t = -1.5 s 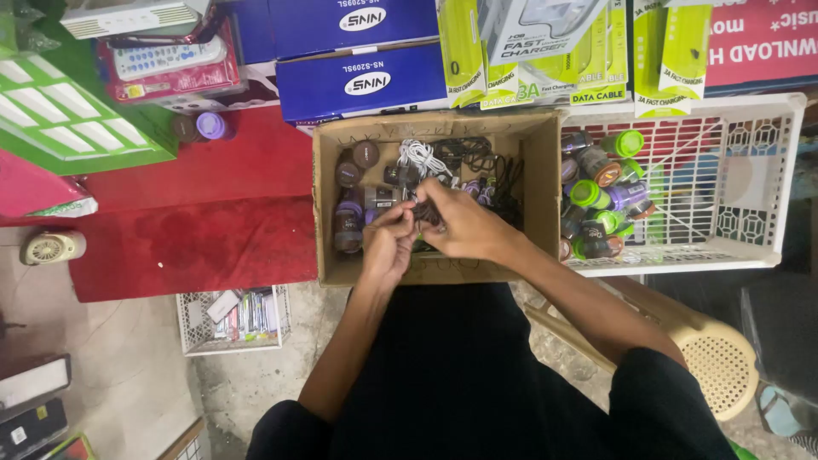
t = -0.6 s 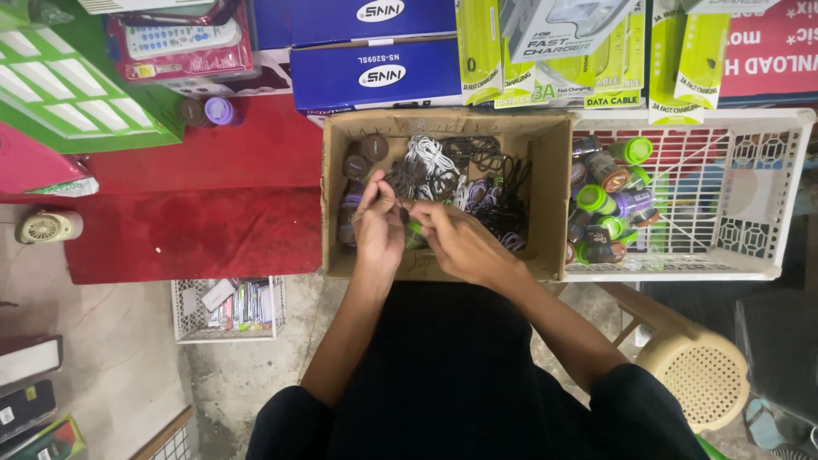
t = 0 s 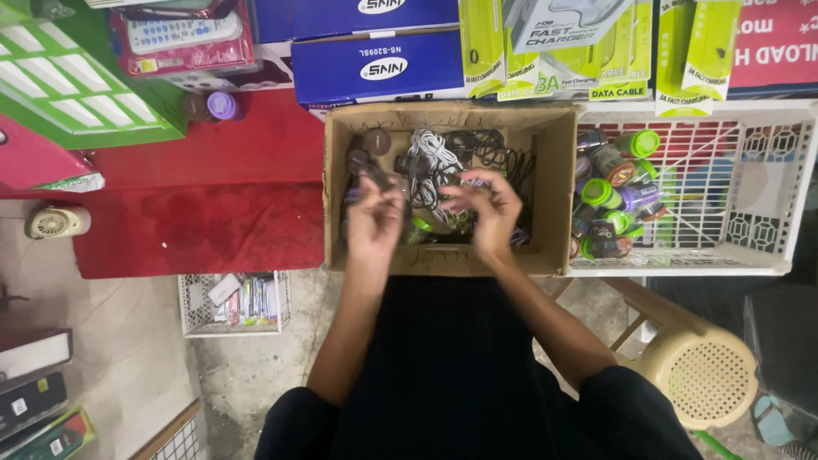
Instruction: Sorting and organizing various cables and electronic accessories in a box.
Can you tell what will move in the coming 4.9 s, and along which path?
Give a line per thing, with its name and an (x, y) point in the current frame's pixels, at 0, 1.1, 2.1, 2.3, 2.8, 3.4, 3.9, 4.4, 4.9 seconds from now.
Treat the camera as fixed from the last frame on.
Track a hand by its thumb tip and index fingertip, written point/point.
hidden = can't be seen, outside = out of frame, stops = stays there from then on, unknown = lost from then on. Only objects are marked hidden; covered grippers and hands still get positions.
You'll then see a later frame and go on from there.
coiled black cable: (390, 185) (421, 185) (407, 159) (440, 166) (467, 177) (415, 184) (370, 190) (376, 191) hidden
small clear plastic jar: hidden hidden hidden hidden (405, 177) (406, 189) (369, 190) (375, 191) (403, 183)
left hand: (367, 179)/(366, 167) (422, 205)/(414, 184) (392, 163)/(399, 156) (394, 191)/(398, 173) (406, 192)/(406, 155) (384, 183)/(388, 171) (338, 184)/(352, 173) (368, 192)/(358, 173) (414, 196)/(402, 168)
right hand: (472, 186)/(464, 174) (432, 192)/(435, 183) (412, 161)/(407, 153) (455, 159)/(451, 159) (483, 178)/(479, 169) (423, 193)/(413, 163) (408, 218)/(404, 213) (406, 186)/(416, 174) (424, 197)/(430, 185)

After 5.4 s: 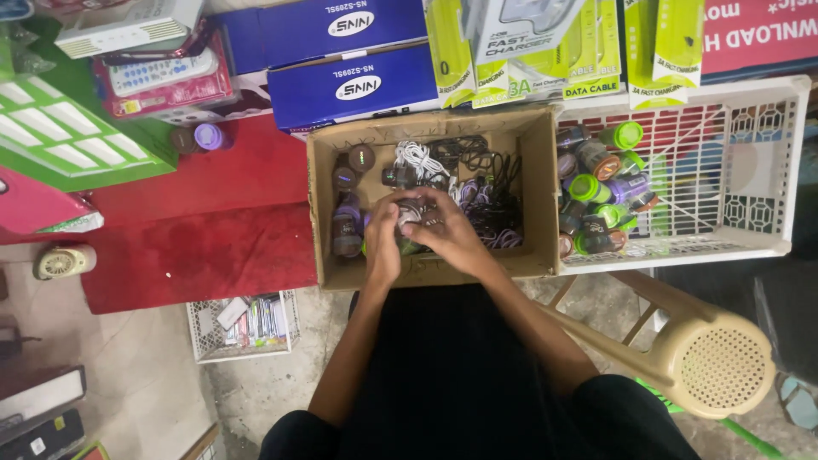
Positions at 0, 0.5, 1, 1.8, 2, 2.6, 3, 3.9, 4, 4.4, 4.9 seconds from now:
small clear plastic jar: (408, 215) (438, 224) (521, 230) (618, 210) (609, 201) (599, 202) hidden hidden hidden hidden hidden
dark brown jar lid: (424, 213) (456, 227) (537, 238) (631, 210) (616, 200) hidden hidden hidden hidden hidden hidden
small clear plastic jar: (404, 176) (404, 176) (404, 176) (404, 176) (404, 176) (404, 176) (410, 173) (416, 238) (417, 243) (413, 248) (403, 250)
dark brown jar lid: (389, 176) (389, 176) (389, 176) (389, 176) (389, 176) (389, 176) (401, 194) (431, 238) (431, 243) (427, 248) (425, 256)
left hand: (390, 205)/(410, 196) (422, 207)/(426, 200) (521, 206)/(515, 197) (530, 236)/(526, 222) (520, 240)/(517, 227) (416, 202)/(420, 178) (405, 191)/(406, 163) (417, 208)/(420, 215) (416, 214)/(422, 219) (412, 220)/(418, 233) (394, 216)/(407, 228)
right hand: (406, 232)/(414, 193) (433, 249)/(445, 205) (511, 257)/(525, 212) (617, 225)/(614, 196) (606, 213)/(606, 186) (479, 182)/(472, 165) (460, 190)/(458, 163) (414, 262)/(434, 232) (413, 266)/(434, 240) (412, 271)/(431, 244) (404, 272)/(425, 249)

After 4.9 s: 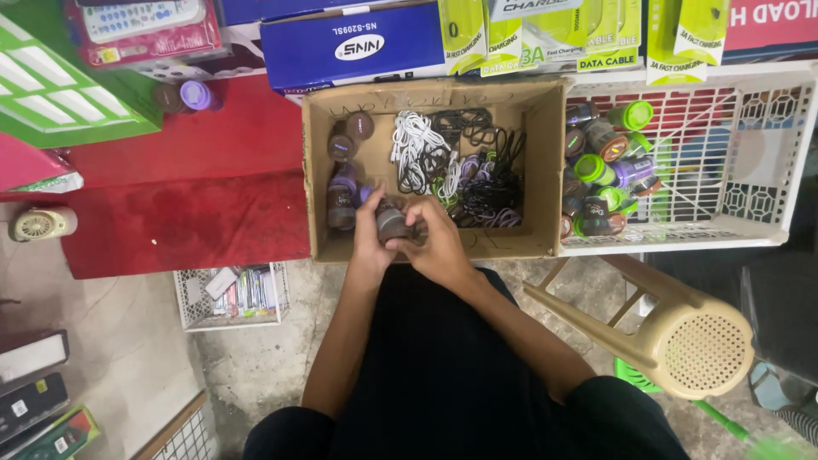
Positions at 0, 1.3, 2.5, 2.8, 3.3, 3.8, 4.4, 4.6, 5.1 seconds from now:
small clear plastic jar: (390, 222) (387, 157) (381, 145) (383, 161) (385, 157) (395, 145) stops
dark brown jar lid: (413, 230) (453, 157) hidden hidden hidden hidden hidden hidden hidden
black charging cable: (447, 124) (447, 124) (456, 126) (467, 138) (508, 136) (481, 149) (466, 153) (462, 150) (454, 143)
left hand: (381, 187)/(395, 200) (386, 153)/(389, 142) (381, 140)/(376, 134) (382, 155)/(375, 143) (393, 174)/(374, 144) (444, 155)/(444, 135) (463, 159)/(473, 143) (454, 153)/(461, 133) (446, 145)/(455, 139)
right hand: (387, 244)/(410, 221) (433, 154)/(434, 141) (462, 143)/(458, 116) (461, 140)/(474, 125) (501, 126)/(513, 123) (510, 130)/(510, 126) (485, 147)/(486, 131) (488, 150)/(488, 136) (476, 134)/(483, 114)

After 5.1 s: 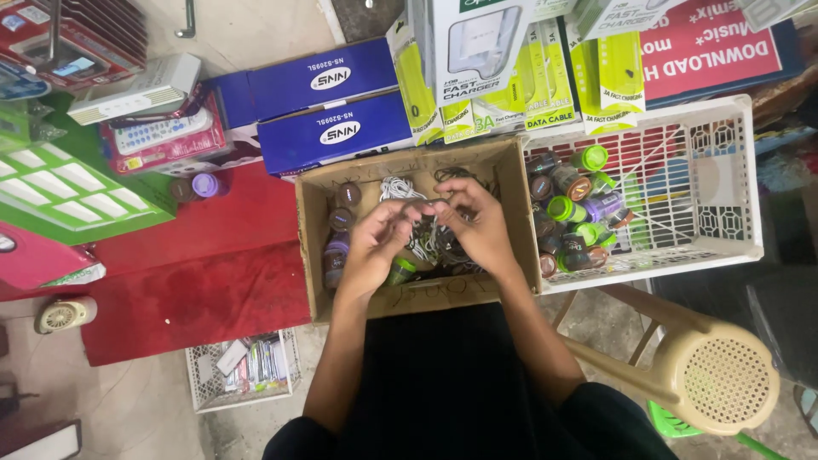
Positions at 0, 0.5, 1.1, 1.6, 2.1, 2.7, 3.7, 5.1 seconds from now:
black charging cable: (427, 212) (396, 225) (439, 217) (402, 196) (443, 227) (409, 204) (415, 209) (407, 210)
left hand: (410, 221)/(417, 215) (388, 200)/(387, 178) (423, 232)/(443, 218) (405, 202)/(401, 177) (436, 246)/(450, 240) (410, 211)/(411, 200) (420, 216)/(417, 210) (387, 204)/(401, 201)
right hand: (439, 207)/(443, 190) (418, 275)/(406, 260) (453, 214)/(461, 199) (431, 270)/(419, 219) (464, 215)/(464, 196) (439, 267)/(428, 228) (452, 259)/(441, 234) (452, 240)/(447, 211)

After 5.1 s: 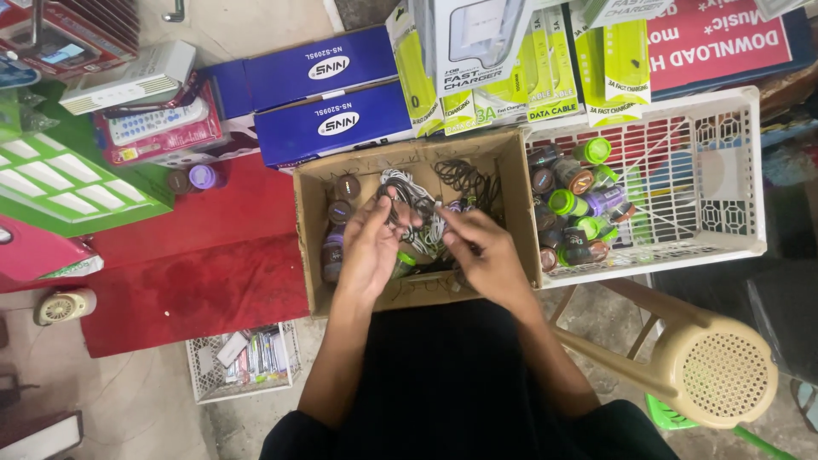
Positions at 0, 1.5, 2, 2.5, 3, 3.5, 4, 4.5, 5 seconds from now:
black charging cable: (404, 206) (417, 208) (437, 230) (424, 223) (429, 219) (428, 222) (415, 239) (410, 260) (372, 253)
left hand: (384, 199)/(397, 196) (425, 215)/(421, 209) (441, 247)/(443, 239) (417, 230)/(422, 228) (420, 224)/(415, 205) (433, 242)/(422, 208) (419, 251)/(416, 225) (405, 269)/(403, 244) (370, 262)/(367, 243)
right hand: (450, 236)/(445, 206) (445, 259)/(432, 258) (453, 218)/(464, 203) (443, 235)/(446, 190) (431, 231)/(431, 201) (434, 230)/(430, 199) (422, 245)/(418, 221) (419, 263)/(415, 247) (382, 253)/(379, 243)

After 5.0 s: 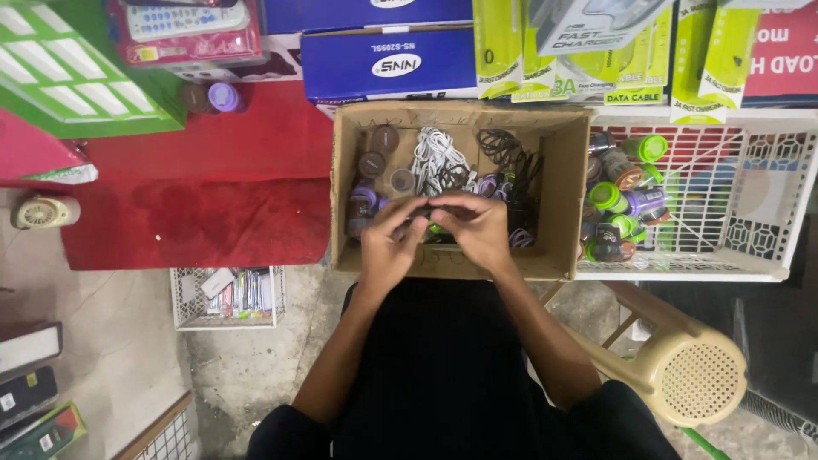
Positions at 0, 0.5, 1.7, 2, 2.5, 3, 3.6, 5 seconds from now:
small clear plastic jar: (403, 180) (403, 180) (403, 180) (404, 174) (405, 181) (416, 190) (411, 180) (425, 176)
black charging cable: (426, 211) (385, 201) (370, 169) (366, 168) (363, 157) (398, 148) (399, 165) (465, 201)
left hand: (424, 220)/(423, 199) (384, 212)/(379, 188) (363, 176)/(364, 159) (360, 173)/(364, 156) (365, 154)/(357, 132) (390, 157)/(394, 133) (396, 172)/(396, 152) (458, 206)/(457, 193)
right hand: (434, 213)/(433, 201) (390, 209)/(383, 182) (386, 163)/(380, 140) (391, 196)/(392, 151) (404, 199)/(402, 167) (436, 189)/(422, 183) (418, 175)/(417, 168) (467, 203)/(468, 196)

